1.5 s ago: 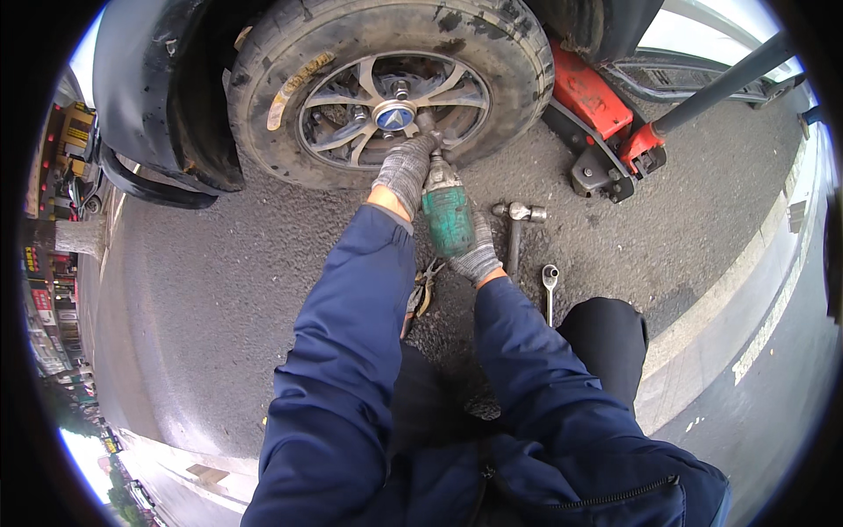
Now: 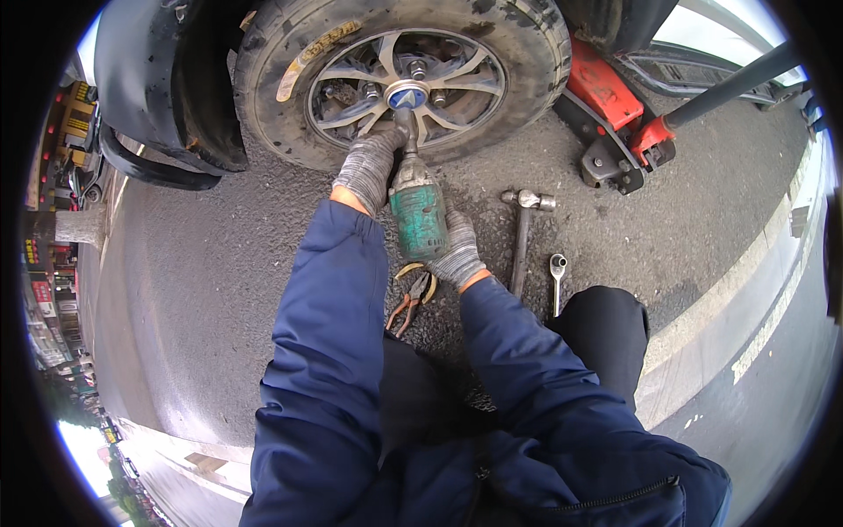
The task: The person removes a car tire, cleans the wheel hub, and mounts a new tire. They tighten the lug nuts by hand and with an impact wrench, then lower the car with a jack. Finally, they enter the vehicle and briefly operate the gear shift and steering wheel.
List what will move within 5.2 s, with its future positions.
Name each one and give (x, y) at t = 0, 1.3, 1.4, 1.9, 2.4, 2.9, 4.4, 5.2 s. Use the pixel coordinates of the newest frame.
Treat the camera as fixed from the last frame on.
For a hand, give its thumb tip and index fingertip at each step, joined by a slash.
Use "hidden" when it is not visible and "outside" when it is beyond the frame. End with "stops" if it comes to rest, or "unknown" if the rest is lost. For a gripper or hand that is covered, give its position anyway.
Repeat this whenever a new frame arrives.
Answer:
green cordless impact wrench: (416, 211) (407, 209) (404, 212) (392, 177) (394, 179) (337, 253) (321, 323) (321, 323)
car wheel with tire and silver rim: (406, 87) (406, 87) (406, 87) (406, 87) (406, 87) (406, 87) (406, 87) (386, 63)
left hand: (403, 129)/(407, 135) (406, 139)/(413, 145) (401, 135)/(407, 142) (377, 103)/(380, 106) (369, 96)/(377, 97) (320, 178)/(322, 177) (258, 248)/(230, 240) (561, 65)/(565, 45)
right hand: (446, 188)/(419, 189) (409, 234)/(426, 188) (414, 243)/(428, 191) (381, 199)/(393, 168) (387, 208)/(398, 168) (365, 263)/(367, 212) (517, 174)/(526, 146) (507, 255)/(501, 223)

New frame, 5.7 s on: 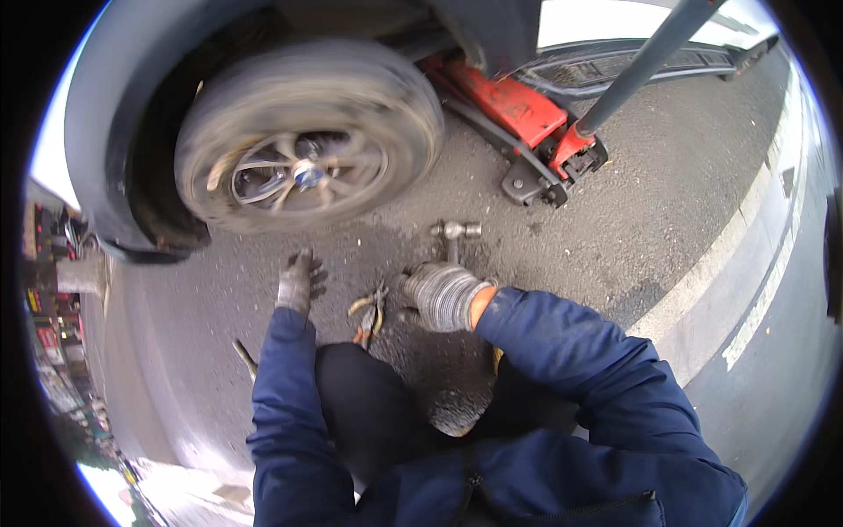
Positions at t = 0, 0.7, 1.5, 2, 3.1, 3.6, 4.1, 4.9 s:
ratchet wrench with yellow handle: (485, 298) (485, 298) (500, 301) (475, 295) (465, 300) (450, 286) (437, 278) (437, 302)
ball-peen hammer: (454, 245) (454, 245) (454, 245) (454, 245) (454, 245) (435, 266) (427, 260) (383, 308)
left hand: (307, 248)/(306, 253) (341, 276)/(339, 277) (362, 339)/(344, 320) (370, 329)/(354, 309) (367, 345)/(354, 327) (367, 339)/(362, 321) (371, 332)/(355, 319) (332, 292)/(328, 287)
right hand: (408, 315)/(407, 291) (510, 287)/(518, 284) (499, 322)/(507, 316) (485, 299)/(492, 292) (464, 295)/(476, 288) (444, 273)/(470, 252) (435, 262)/(460, 244) (570, 184)/(576, 181)

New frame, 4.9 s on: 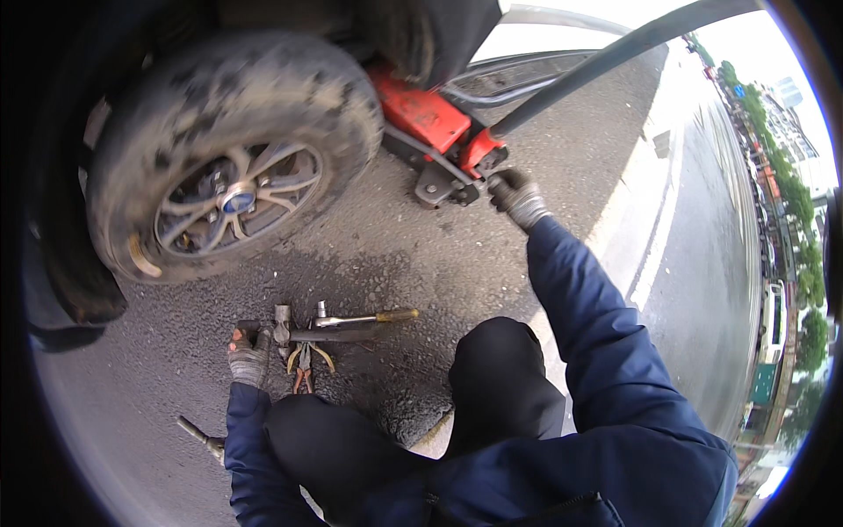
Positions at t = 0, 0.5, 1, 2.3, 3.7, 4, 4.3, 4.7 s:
white car door with orange inner trim: hidden outside outside outside (665, 23) outside (734, 71) (751, 96)
left hand: (262, 334)/(256, 329) (342, 380)/(333, 361) (828, 231)/(818, 190) (751, 33)/(742, 29) (776, 70)/(776, 70) (763, 143)/(763, 155) (747, 146)/(743, 159) (765, 46)/(763, 47)

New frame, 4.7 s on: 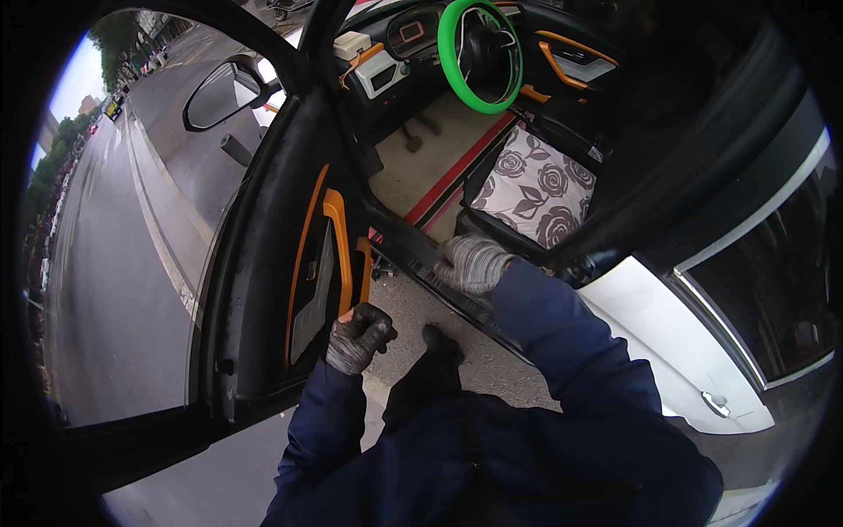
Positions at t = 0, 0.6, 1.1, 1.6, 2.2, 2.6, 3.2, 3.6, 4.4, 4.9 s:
left hand: (385, 327)/(384, 325) (341, 203)/(342, 209) (348, 148)/(350, 154) (358, 90)/(360, 96) (421, 40)/(412, 52) (391, 53)/(384, 58) outside outside outside outside
right hand: (440, 271)/(449, 264) (471, 126)/(473, 134) (392, 117)/(397, 122) (396, 85)/(393, 87) (518, 41)/(510, 41) (563, 67)/(558, 73) (557, 82)/(553, 83) stops

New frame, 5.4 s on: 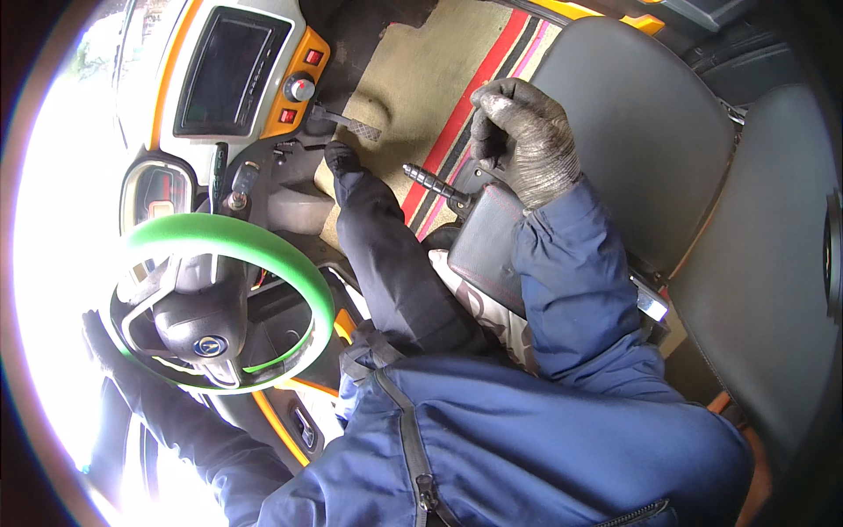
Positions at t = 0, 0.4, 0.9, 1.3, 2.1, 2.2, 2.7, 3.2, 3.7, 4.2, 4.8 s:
left hand: (88, 319)/(90, 309) (92, 319)/(93, 310) (90, 319)/(91, 312) (92, 309)/(93, 304) (95, 298)/(103, 300) (96, 297)/(103, 299) (94, 301)/(100, 298) (87, 301)/(91, 298) (91, 304)/(94, 302) stops
right hand: (491, 101)/(478, 105) (474, 94)/(464, 99) (488, 105)/(477, 109) (466, 87)/(462, 91) (482, 93)/(476, 93) (475, 87)/(469, 89) (465, 89)/(461, 92) (475, 92)/(471, 97) (446, 88)/(441, 92) stops

